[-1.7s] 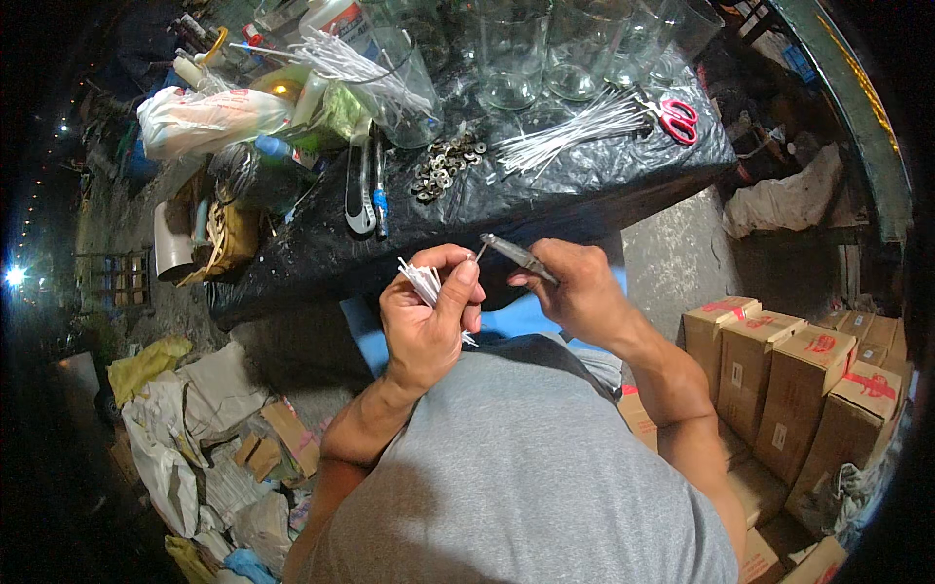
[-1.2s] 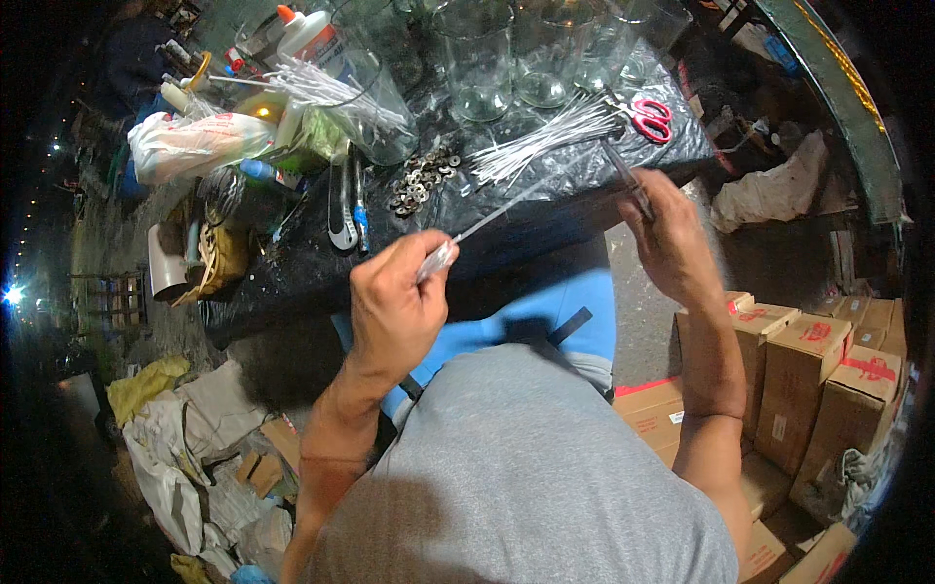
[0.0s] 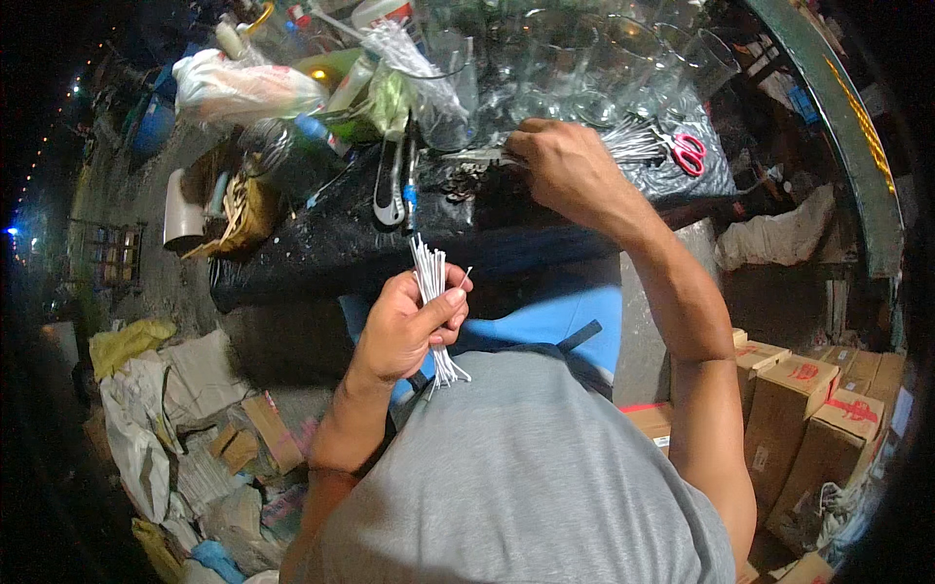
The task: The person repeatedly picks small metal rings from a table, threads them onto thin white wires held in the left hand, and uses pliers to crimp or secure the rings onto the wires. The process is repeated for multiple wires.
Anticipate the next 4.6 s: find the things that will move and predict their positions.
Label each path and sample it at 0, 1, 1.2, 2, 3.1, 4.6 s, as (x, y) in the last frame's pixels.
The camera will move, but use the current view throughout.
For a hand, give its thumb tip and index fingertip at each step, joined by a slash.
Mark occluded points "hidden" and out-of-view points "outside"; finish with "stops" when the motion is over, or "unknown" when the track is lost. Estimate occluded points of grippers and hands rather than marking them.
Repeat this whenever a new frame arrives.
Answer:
metal needle-nose pliers: (485, 155) (556, 218) (554, 221) (531, 264) (591, 235) (478, 164)
bundle of thin white wires: (435, 304) (447, 276) (448, 277) (432, 279) (440, 287) (448, 298)
single white wire: (463, 280) (490, 257) (491, 258) (468, 251) (519, 244) hidden
small metal ring: hidden (496, 247) (496, 246) (471, 240) (566, 212) hidden
left hand: (458, 289)/(467, 287) (487, 265)/(483, 268) (491, 265)/(484, 267) (463, 255)/(465, 244) (471, 277)/(469, 274) (469, 287)/(467, 273)
right hand: (531, 162)/(523, 153) (503, 254)/(495, 241) (502, 255)/(496, 242) (529, 284)/(561, 284) (584, 255)/(584, 251) (516, 180)/(516, 164)

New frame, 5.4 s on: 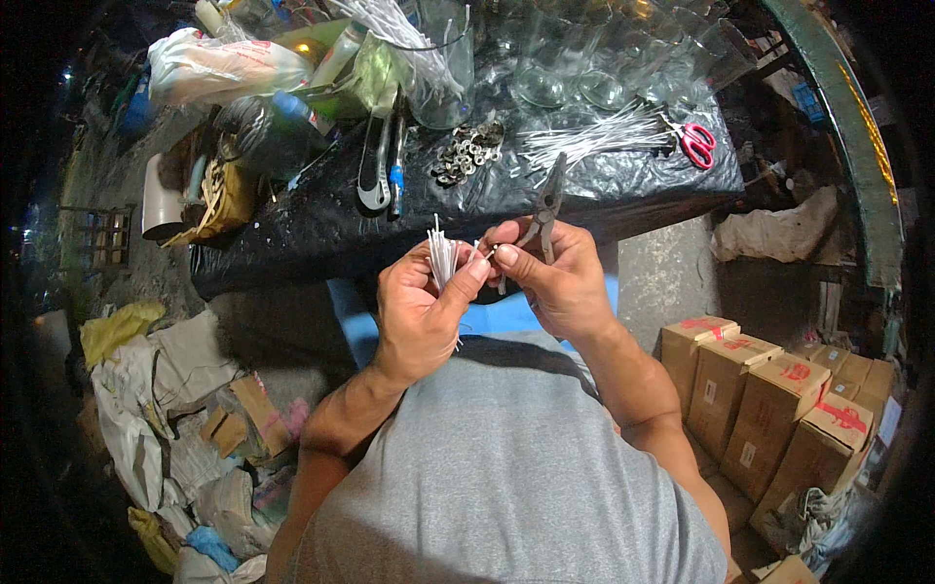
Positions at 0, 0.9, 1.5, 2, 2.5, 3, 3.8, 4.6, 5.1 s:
metal needle-nose pliers: (548, 204) (531, 277) (507, 254) (509, 255) (579, 234) (716, 165) (478, 154) (514, 239) (528, 240)
bundle of thin white wires: (443, 270) (434, 268) (426, 266) (429, 264) (440, 275) (431, 217) (436, 296) (446, 294) (444, 272)
single white wire: (485, 257) (466, 250) (461, 243) (468, 247) (517, 239) hidden hidden hidden hidden
small metal ring: (495, 250) (477, 241) (464, 234) (472, 238) (558, 208) hidden hidden hidden hidden
left hand: (480, 265)/(478, 258) (473, 259)/(472, 261) (455, 244)/(458, 233) (464, 251)/(465, 242) (475, 264)/(473, 262) (535, 168)/(527, 164) (458, 268)/(462, 257) (477, 281)/(478, 269) (482, 269)/(481, 274)
right hand: (500, 247)/(491, 238) (500, 266)/(490, 245) (508, 285)/(539, 273) (507, 286)/(537, 262) (577, 257)/(571, 252) (718, 196)/(735, 175) (527, 174)/(519, 155) (492, 272)/(492, 258) (505, 266)/(502, 257)

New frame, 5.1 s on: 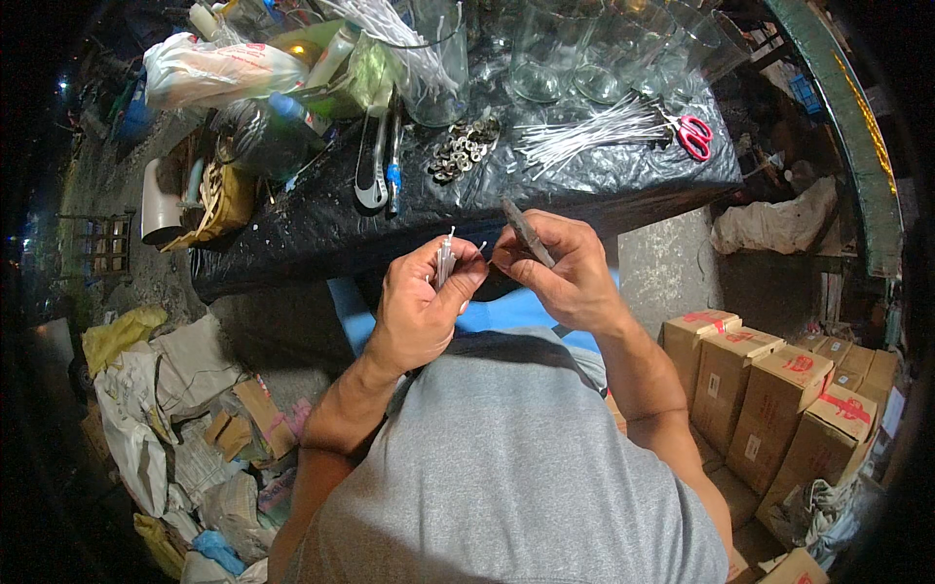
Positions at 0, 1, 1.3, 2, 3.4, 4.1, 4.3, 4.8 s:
metal needle-nose pliers: (527, 235) (574, 204) (576, 205) (576, 228) (522, 246) (524, 257) (528, 257) (652, 175)
bundle of thin white wires: (444, 269) (457, 267) (454, 266) (455, 268) (437, 265) (439, 267) (443, 263) (467, 241)
single white wire: (481, 250) (505, 249) (504, 247) (502, 249) (480, 236) (488, 246) (495, 247) (543, 192)
small metal ring: hidden (514, 238) (511, 237) (508, 241) (482, 229) (490, 241) (495, 240) hidden
left hand: (482, 265)/(481, 269) (498, 251)/(501, 256) (498, 251)/(502, 258) (495, 253)/(492, 260) (476, 239)/(478, 229) (485, 251)/(482, 245) (493, 252)/(489, 250) (483, 227)/(480, 220)
right hand: (505, 261)/(502, 252) (526, 233)/(510, 227) (526, 235)/(507, 229) (516, 248)/(503, 233) (522, 275)/(553, 267) (511, 284)/(553, 272) (519, 279)/(550, 267) (656, 193)/(659, 179)

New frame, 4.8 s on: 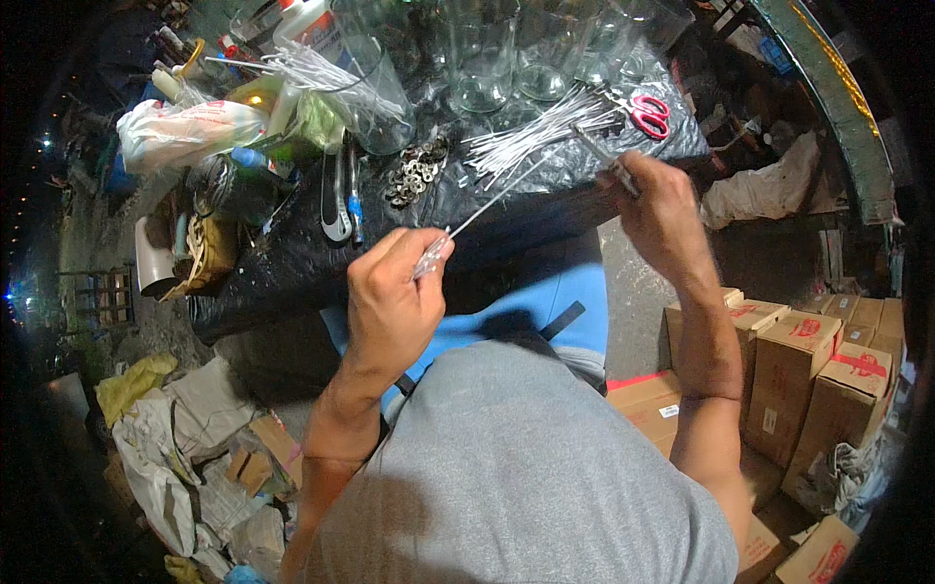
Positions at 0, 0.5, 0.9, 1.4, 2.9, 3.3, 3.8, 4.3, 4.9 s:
metal needle-nose pliers: (611, 164) (675, 155) (620, 175) (529, 214) (416, 171) (519, 183) (530, 207) (530, 219) (502, 255)
bundle of thin white wires: (428, 260) (388, 230) (454, 219) (461, 305) (416, 301) (421, 293) (415, 275) (420, 279) (407, 290)
single white wire: hidden hidden hidden hidden (432, 260) (446, 256) (457, 251) (460, 255) (431, 255)
small metal ring: hidden hidden hidden hidden hidden (468, 237) (463, 241) (464, 247) (434, 246)
left hand: (441, 244)/(438, 238) (485, 178)/(476, 176) (485, 217)/(473, 204) (482, 281)/(491, 284) (429, 273)/(432, 268) (438, 266)/(443, 259) (452, 258)/(455, 256) (454, 262)/(458, 262) (423, 259)/(425, 242)
right hand: (617, 180)/(618, 166) (666, 174)/(670, 171) (590, 210)/(581, 194) (499, 267)/(493, 248) (459, 178)/(453, 169) (465, 237)/(467, 229) (471, 243)/(467, 235) (470, 254)/(466, 241) (495, 275)/(527, 270)

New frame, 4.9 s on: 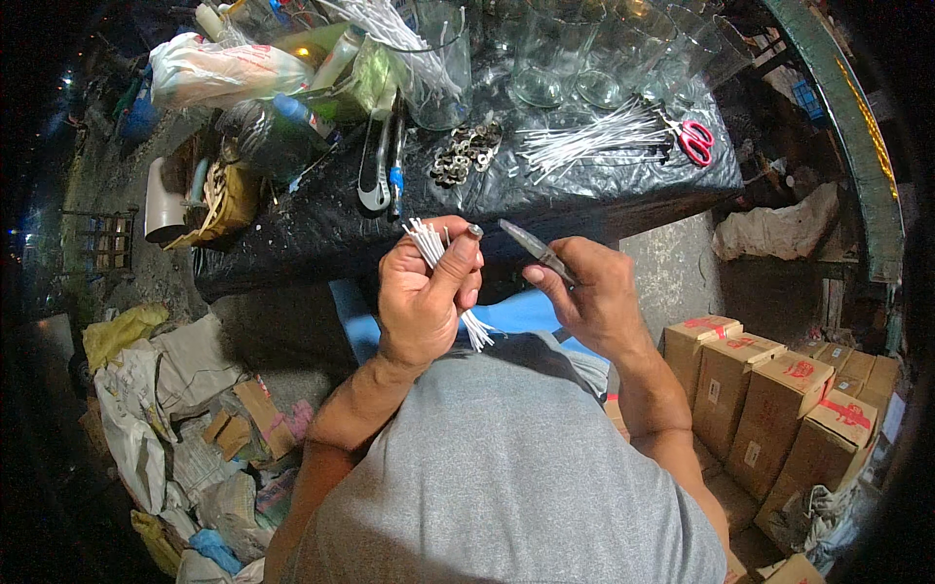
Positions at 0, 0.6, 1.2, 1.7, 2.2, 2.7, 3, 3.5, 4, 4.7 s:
metal needle-nose pliers: (538, 251) (521, 251) (624, 215) (744, 164) (504, 185) (460, 181) (462, 183) (452, 173) (452, 171) (457, 180)
bundle of thin white wires: (441, 272) (446, 270) (454, 269) (421, 214) (460, 290) (445, 284) (436, 287) stops
single white wire: (472, 239) (482, 241) (537, 228) hidden hidden hidden hidden hidden hidden hidden
left hand: (464, 243)/(467, 226) (472, 249)/(475, 232) (482, 264)/(482, 262) (537, 159)/(530, 148) (466, 259)/(477, 249) (457, 261)/(463, 250) (456, 262)/(460, 251) (457, 257)/(463, 250) (458, 253)/(461, 244) (452, 253)/(456, 244)
right hand: (528, 270)/(560, 270) (519, 277)/(554, 266) (623, 236)/(612, 230) (741, 183)/(751, 187) (542, 196)/(532, 175) (504, 173)/(495, 165) (497, 173)/(489, 166) (487, 164)/(492, 157) (499, 158)/(495, 151) (499, 171)/(493, 163)

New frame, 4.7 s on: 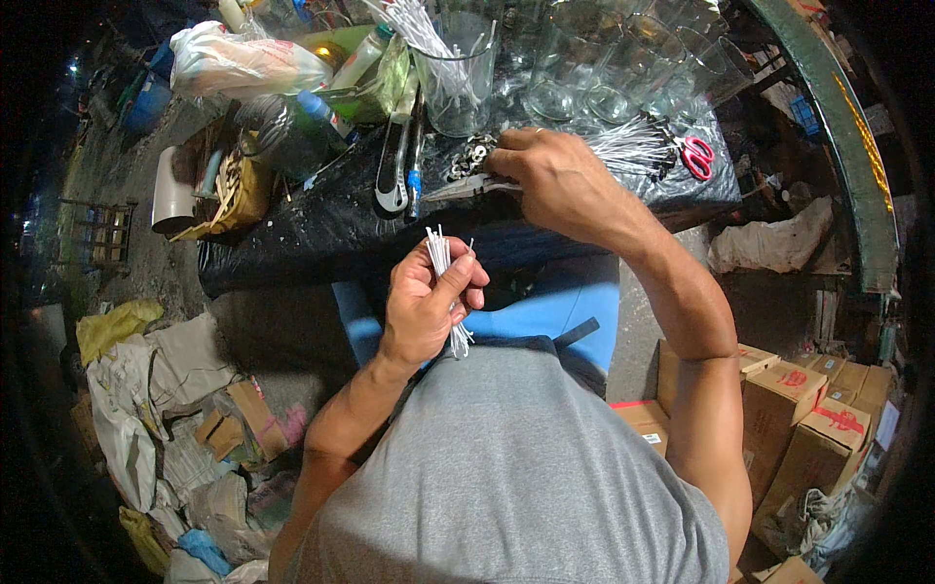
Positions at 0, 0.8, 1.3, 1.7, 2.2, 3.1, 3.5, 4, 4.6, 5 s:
metal needle-nose pliers: (472, 187) (585, 198) (589, 209) (587, 241) (548, 262) (555, 264) (692, 196) (690, 222) (475, 173) (540, 200)
bundle of thin white wires: (446, 286) (466, 271) (476, 271) (472, 270) (456, 264) (496, 264) (537, 236) (514, 236) (469, 287) (468, 290)
single white wire: (470, 248) (508, 257) (518, 251) (509, 254) (486, 240) (529, 254) (608, 203) hidden hidden hidden
small metal ring: hidden (517, 244) (523, 241) (509, 237) (491, 232) (530, 247) (665, 179) hidden hidden hidden
left hand: (465, 257)/(469, 249) (502, 264)/(503, 262) (513, 257)/(512, 260) (506, 256)/(504, 262) (486, 242)/(491, 237) (529, 256)/(530, 251) (543, 229)/(540, 221) (534, 242)/(520, 230) (490, 276)/(487, 273) (483, 274)/(484, 271)
right hand: (513, 180)/(506, 172) (529, 235)/(529, 231) (534, 243)/(520, 232) (521, 258)/(513, 236) (546, 284)/(578, 281) (552, 285)/(575, 276) (690, 226)/(689, 202) (680, 227)/(685, 211) (523, 184)/(521, 173) (537, 223)/(531, 211)

